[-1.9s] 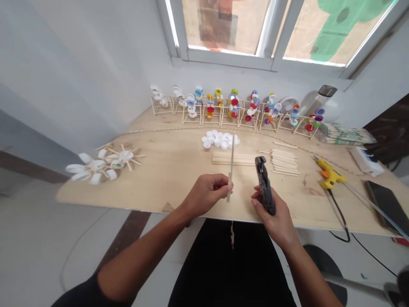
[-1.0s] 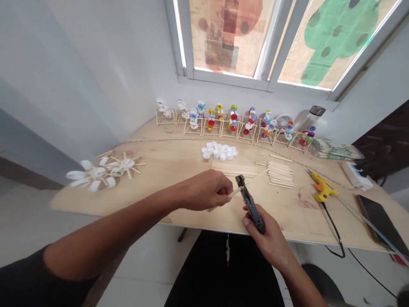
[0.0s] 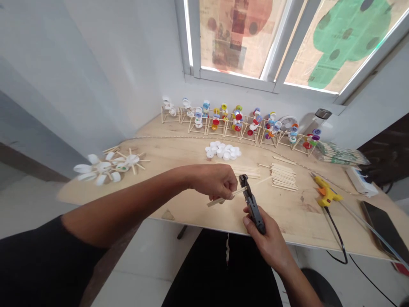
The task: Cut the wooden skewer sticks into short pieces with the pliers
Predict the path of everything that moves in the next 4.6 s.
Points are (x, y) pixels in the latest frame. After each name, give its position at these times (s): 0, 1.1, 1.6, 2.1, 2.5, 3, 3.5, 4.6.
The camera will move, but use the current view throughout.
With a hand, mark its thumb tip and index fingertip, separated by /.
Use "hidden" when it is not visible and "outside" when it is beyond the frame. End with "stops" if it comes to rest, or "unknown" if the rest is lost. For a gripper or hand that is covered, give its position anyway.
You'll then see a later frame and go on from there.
wooden skewer stick: (238, 191) (238, 190) (238, 189) (238, 188) (238, 187) (241, 185) (244, 186) (249, 184)
left hand: (233, 200)/(229, 202) (232, 199)/(227, 198) (234, 196)/(230, 199) (234, 196)/(232, 199) (233, 194)/(228, 198) (228, 189)/(230, 198) (238, 193)/(236, 193) (239, 190)/(243, 187)

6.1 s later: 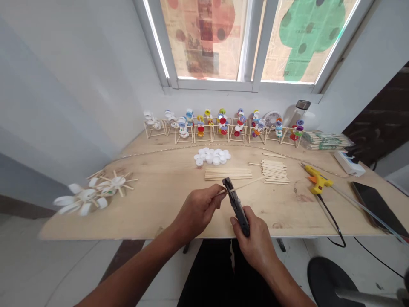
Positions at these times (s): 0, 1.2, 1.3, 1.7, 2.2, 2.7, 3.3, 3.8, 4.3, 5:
dark grey cutting pliers: (236, 206) (236, 205) (236, 206) (235, 205) (234, 205) (234, 205) (232, 204) (231, 205) (230, 204) (224, 211)
wooden skewer stick: (234, 189) (233, 189) (233, 189) (232, 188) (231, 188) (230, 188) (228, 188) (227, 189) (187, 177) (222, 177)
left hand: (224, 196)/(221, 206) (223, 197)/(226, 197) (223, 197)/(223, 202) (223, 195)/(223, 203) (222, 194)/(221, 203) (222, 194)/(222, 201) (219, 194)/(218, 201) (218, 197)/(218, 201) (198, 176)/(200, 182) (236, 168)/(232, 171)

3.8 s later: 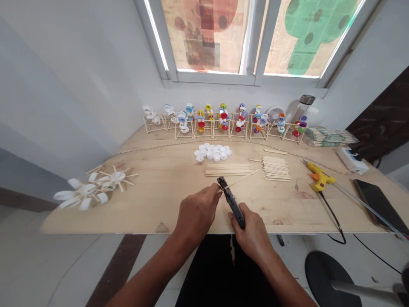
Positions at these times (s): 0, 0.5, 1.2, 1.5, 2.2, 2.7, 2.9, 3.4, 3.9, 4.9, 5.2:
dark grey cutting pliers: (231, 202) (231, 201) (225, 207) (225, 208) (224, 209) (220, 211) (216, 214) (221, 221) (226, 221) (266, 194) (265, 196)
wooden skewer stick: (228, 186) (187, 173) (223, 173) (223, 176) (225, 179) (225, 172) (239, 168) (278, 169) (287, 168) hidden hidden
left hand: (219, 194)/(218, 198) (198, 172)/(200, 179) (238, 164)/(234, 167) (239, 167)/(235, 169) (239, 177)/(237, 182) (239, 167)/(234, 173) (249, 163)/(244, 170) (276, 172)/(275, 173) (285, 170)/(282, 169) (216, 179)/(218, 180) (215, 180)/(217, 182)
right hand: (232, 215)/(235, 220) (232, 214)/(238, 220) (229, 221)/(235, 223) (229, 221)/(235, 223) (229, 223)/(235, 224) (227, 226)/(232, 226) (227, 229)/(231, 227) (227, 233)/(231, 225) (229, 231)/(232, 223) (263, 197)/(254, 199) (261, 199)/(253, 201)

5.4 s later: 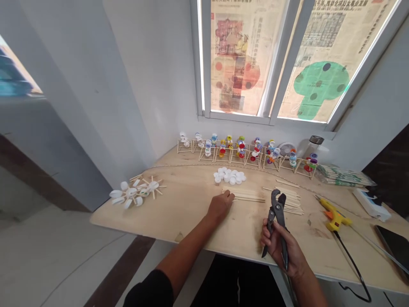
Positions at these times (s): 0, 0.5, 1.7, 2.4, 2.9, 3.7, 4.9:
dark grey cutting pliers: (276, 222) (275, 223) (276, 221) (273, 220) (273, 219) (259, 214) (272, 221)
wooden skewer stick: hidden hidden (248, 208) (223, 188) (225, 192) (229, 199) (223, 195)
left hand: (230, 202)/(231, 203) (231, 202)/(231, 204) (228, 209)/(232, 206) (230, 193)/(231, 193) unknown
right hand: (273, 224)/(266, 224) (271, 224)/(263, 226) (272, 227)/(265, 226) (270, 226)/(262, 224) (270, 225)/(262, 223) (246, 224)/(246, 223) (258, 227)/(258, 225)

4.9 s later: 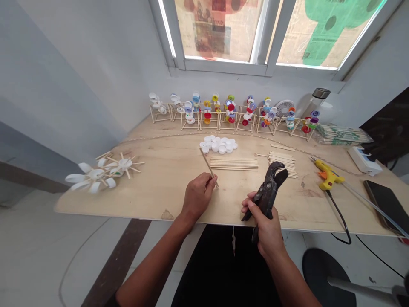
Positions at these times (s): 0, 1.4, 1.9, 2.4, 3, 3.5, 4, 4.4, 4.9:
dark grey cutting pliers: (267, 193) (265, 189) (252, 196) (250, 196) (246, 197) (245, 197) (245, 197) stops
wooden skewer stick: (209, 168) (219, 166) (228, 168) (240, 174) (239, 180) stops
left hand: (217, 181)/(217, 186) (222, 183)/(216, 192) (226, 186)/(221, 200) (228, 192)/(218, 202) (226, 189)/(224, 192) (224, 189)/(223, 192) (222, 188)/(223, 191) (221, 187)/(223, 190) (219, 186)/(222, 188)
right hand: (250, 200)/(250, 197) (251, 206)/(250, 198) (253, 210)/(251, 202) (253, 210)/(251, 202) (250, 210)/(248, 201) (249, 210)/(246, 200) (246, 210)/(246, 200) (246, 209)/(245, 200) (245, 207)/(244, 201)

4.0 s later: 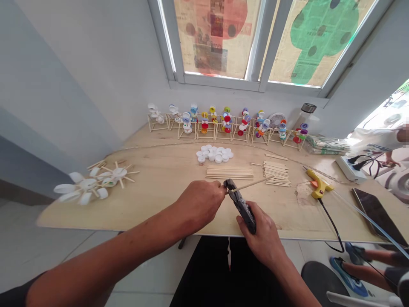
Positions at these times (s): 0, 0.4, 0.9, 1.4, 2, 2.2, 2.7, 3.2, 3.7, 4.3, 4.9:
dark grey cutting pliers: (240, 206) (241, 205) (239, 203) (235, 199) (234, 195) (236, 193) (239, 190) (235, 191) (232, 190) (233, 193) (233, 198)
wooden skewer stick: (236, 189) (236, 189) (235, 188) (232, 184) (230, 180) (232, 179) (234, 176) (232, 175) (230, 175) (230, 177) (232, 181)
left hand: (219, 197)/(219, 200) (217, 196)/(219, 199) (215, 195)/(219, 197) (210, 191)/(215, 193) (211, 188)/(213, 190) (216, 187)/(219, 184) (225, 182)/(227, 181) (224, 181)/(226, 179) (222, 180)/(224, 178) (222, 184)/(223, 178) (219, 188)/(224, 186)
right hand: (242, 219)/(241, 209) (242, 218)/(241, 209) (241, 216)/(240, 210) (237, 211)/(237, 211) (235, 207)/(237, 209) (236, 206)/(239, 210) (237, 203)/(243, 209) (233, 203)/(238, 207) (232, 201)/(237, 206) (233, 207)/(236, 208) (233, 214)/(233, 207)

